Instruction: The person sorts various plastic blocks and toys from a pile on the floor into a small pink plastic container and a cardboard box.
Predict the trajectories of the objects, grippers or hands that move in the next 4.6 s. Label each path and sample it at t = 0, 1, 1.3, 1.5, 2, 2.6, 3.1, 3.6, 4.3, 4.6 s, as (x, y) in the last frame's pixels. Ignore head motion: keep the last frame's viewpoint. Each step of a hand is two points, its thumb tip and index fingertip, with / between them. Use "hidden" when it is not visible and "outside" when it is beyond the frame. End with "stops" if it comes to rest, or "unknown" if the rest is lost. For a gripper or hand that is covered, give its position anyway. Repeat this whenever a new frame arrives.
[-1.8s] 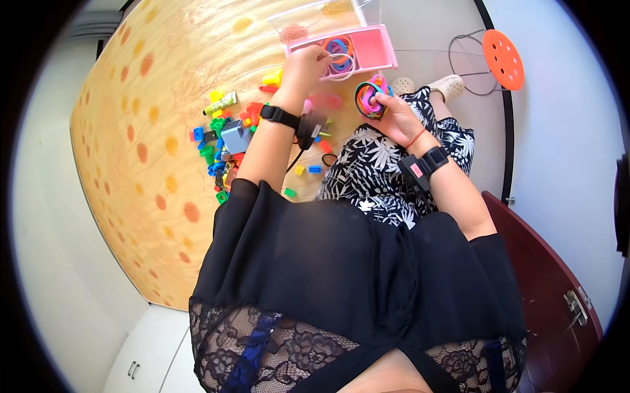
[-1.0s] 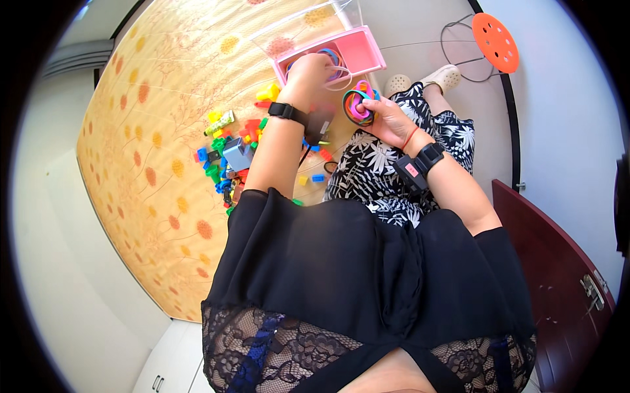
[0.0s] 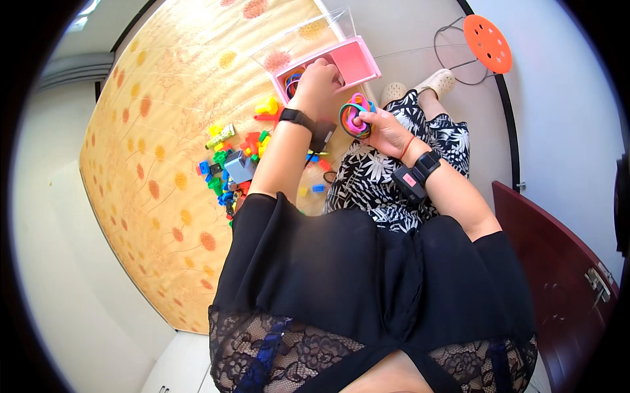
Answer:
teal hair tie: hidden hidden hidden hidden (359, 120) (352, 130) (324, 76) (337, 76) (334, 78) (328, 75)
left hand: (336, 85)/(334, 78) (305, 90)/(308, 85) (320, 92)/(317, 86) (352, 104)/(348, 94) (347, 112)/(344, 104) (347, 118)/(346, 113) (311, 68)/(306, 66) (338, 84)/(331, 73) (327, 75)/(327, 71) (308, 79)/(304, 75)
right hand: (363, 114)/(354, 108) (370, 108)/(361, 104) (368, 107)/(357, 100) (371, 107)/(357, 101) (367, 106)/(356, 103) (363, 111)/(352, 107) (369, 110)/(364, 99) (369, 110)/(361, 102) (373, 110)/(365, 102) (374, 110)/(366, 101)

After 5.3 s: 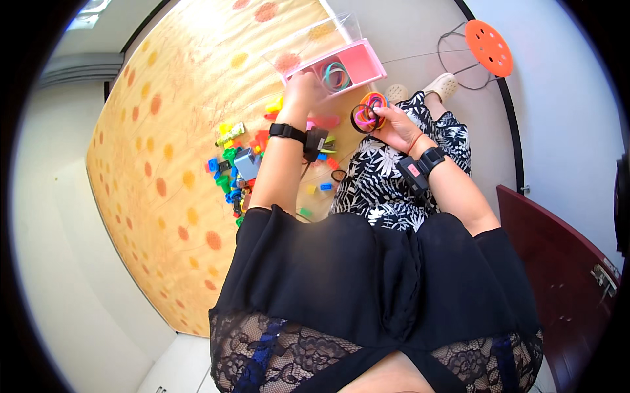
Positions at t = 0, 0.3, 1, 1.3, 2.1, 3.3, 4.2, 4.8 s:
black hair tie: (364, 118) (362, 117) (335, 77) (346, 75) hidden hidden hidden hidden
orange hair tie: hidden hidden hidden hidden hidden hidden (351, 115) (339, 79)
left hand: (317, 90)/(313, 84) (351, 108)/(350, 104) (323, 70)/(323, 66) (353, 86)/(349, 77) (342, 87)/(338, 80) (333, 75)/(334, 70) (344, 105)/(344, 99) (338, 80)/(338, 63)

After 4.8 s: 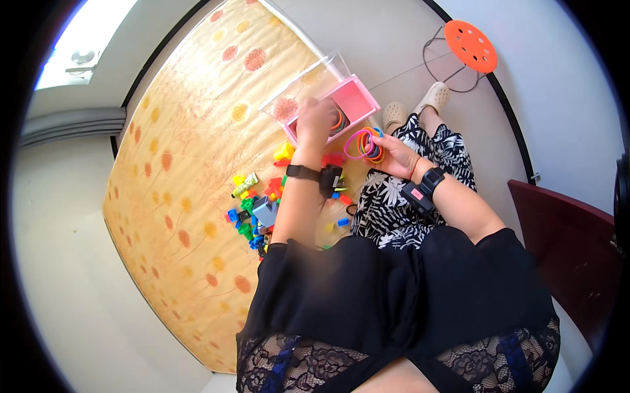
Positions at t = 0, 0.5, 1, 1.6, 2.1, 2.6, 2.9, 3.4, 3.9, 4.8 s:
bunch of colorful hair ties: (368, 144) (368, 148) (367, 145) (373, 142) (369, 141) (367, 144) (356, 147) (375, 133) (367, 138) (355, 156)
pink hair tie: (356, 145) (357, 147) (357, 150) (333, 119) stops
orange hair tie: hidden hidden hidden hidden hidden (363, 145) (354, 149) (336, 117) (333, 114) (329, 111)
blue hair tie: hidden hidden hidden hidden hidden hidden hidden (370, 131) (364, 136) (351, 154)
yellow hair tie: hidden hidden hidden hidden hidden hidden hidden (374, 134) (366, 139) (355, 161)
left hand: (335, 119)/(332, 103) (340, 119)/(336, 104) (347, 140)/(345, 131) (331, 116)/(328, 109) (339, 123)/(330, 109) (348, 137)/(347, 130) (343, 149)/(339, 142) (331, 114)/(329, 107) (340, 119)/(340, 117) (345, 148)/(339, 142)
right hand: (375, 137)/(367, 137) (374, 141)/(368, 140) (371, 138)/(365, 136) (376, 134)/(371, 137) (371, 134)/(366, 139) (365, 134)/(367, 144) (355, 134)/(351, 146) (371, 121)/(373, 132) (360, 128)/(363, 137) (348, 144)/(345, 152)

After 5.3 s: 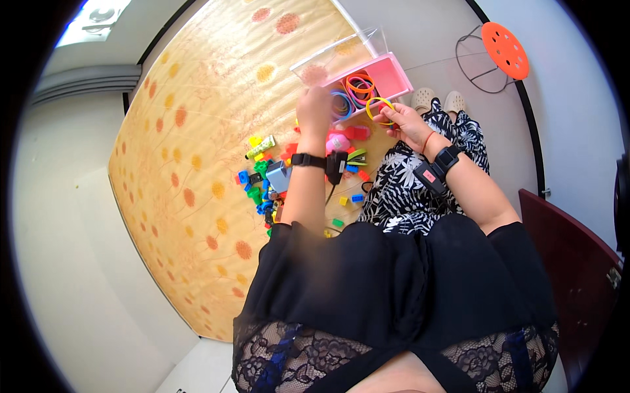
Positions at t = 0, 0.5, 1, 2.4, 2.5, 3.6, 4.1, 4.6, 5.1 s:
bunch of colorful hair ties: (385, 115) (383, 124) (383, 120) (384, 125) (384, 124) (389, 118) (385, 107) (371, 91) (356, 105)
yellow hair tie: (380, 111) (378, 123) (378, 118) (338, 101) (338, 101) (344, 102) (337, 97) hidden hidden
red hair tie: hidden hidden hidden (379, 123) (379, 122) (389, 125) (346, 123) (352, 100) hidden
left hand: (333, 99)/(328, 91) (343, 106)/(337, 89) (343, 110)/(337, 90) (332, 100)/(328, 92) (336, 97)/(332, 89) (339, 99)/(341, 87) (340, 114)/(342, 104) (346, 104)/(345, 91) (351, 111)/(345, 95)
right hand: (383, 108)/(377, 111) (382, 120)/(378, 123) (385, 114)/(380, 117) (386, 117)/(380, 122) (386, 117)/(381, 122) (388, 117)/(380, 117) (379, 108)/(375, 114) (365, 104)/(374, 103) (352, 112)/(350, 81)

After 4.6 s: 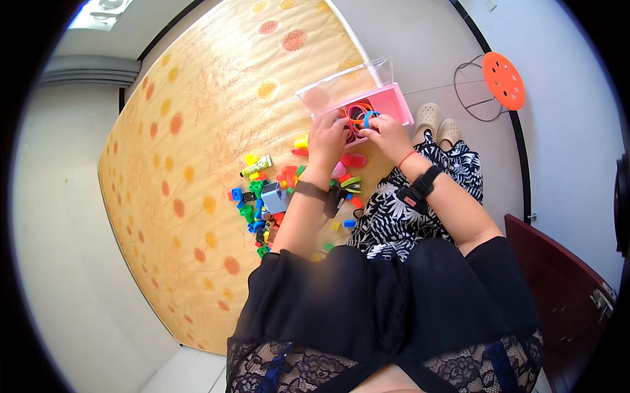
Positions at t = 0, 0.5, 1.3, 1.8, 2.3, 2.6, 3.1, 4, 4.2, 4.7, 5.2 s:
bunch of colorful hair ties: (370, 120) (352, 130) (358, 126) (358, 134) (346, 117) (343, 128) (344, 119) (329, 129) stops
left hand: (345, 130)/(345, 118) (348, 137)/(344, 121) (346, 137)/(343, 119) (352, 137)/(347, 130) (346, 125)/(344, 112) (348, 141)/(344, 127) (354, 136)/(348, 126) (309, 165)/(305, 155) (327, 184)/(325, 172) (333, 189)/(335, 178) (336, 203)/(333, 197)
right hand: (363, 133)/(371, 132) (349, 138)/(350, 107) (360, 126)/(357, 110) (357, 130)/(351, 115) (360, 134)/(355, 111) (355, 149)/(362, 116) (354, 137)/(361, 112) (390, 128)/(384, 119) (389, 129)/(380, 121) (385, 165)/(379, 157) (370, 176)/(365, 170)

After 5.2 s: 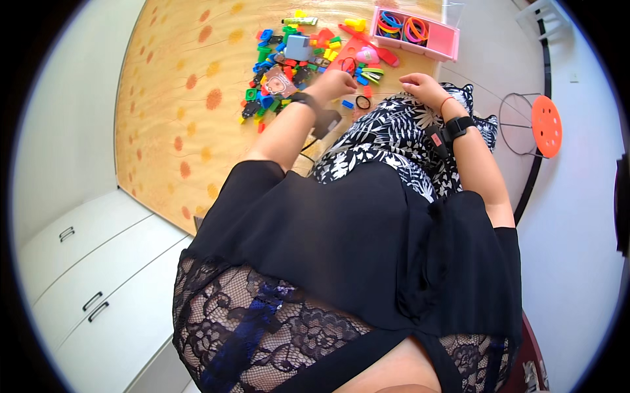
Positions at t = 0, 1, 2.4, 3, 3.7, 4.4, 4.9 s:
thick black hair tie: (362, 102) (369, 57) (398, 27) hidden hidden hidden hidden
thin black hair tie: (348, 67) (366, 67) (397, 37) hidden hidden hidden hidden
left hand: (353, 93)/(353, 88) (363, 66)/(358, 62) (390, 34)/(389, 32) (389, 42)/(394, 40) (387, 45)/(395, 43) (387, 47)/(394, 46) (396, 42)/(406, 26)
right hand: (403, 86)/(400, 82) (417, 82)/(411, 80) (421, 83)/(417, 80) (419, 84)/(416, 80) (401, 58)/(402, 52) (403, 61)/(403, 50) (429, 50)/(429, 35)

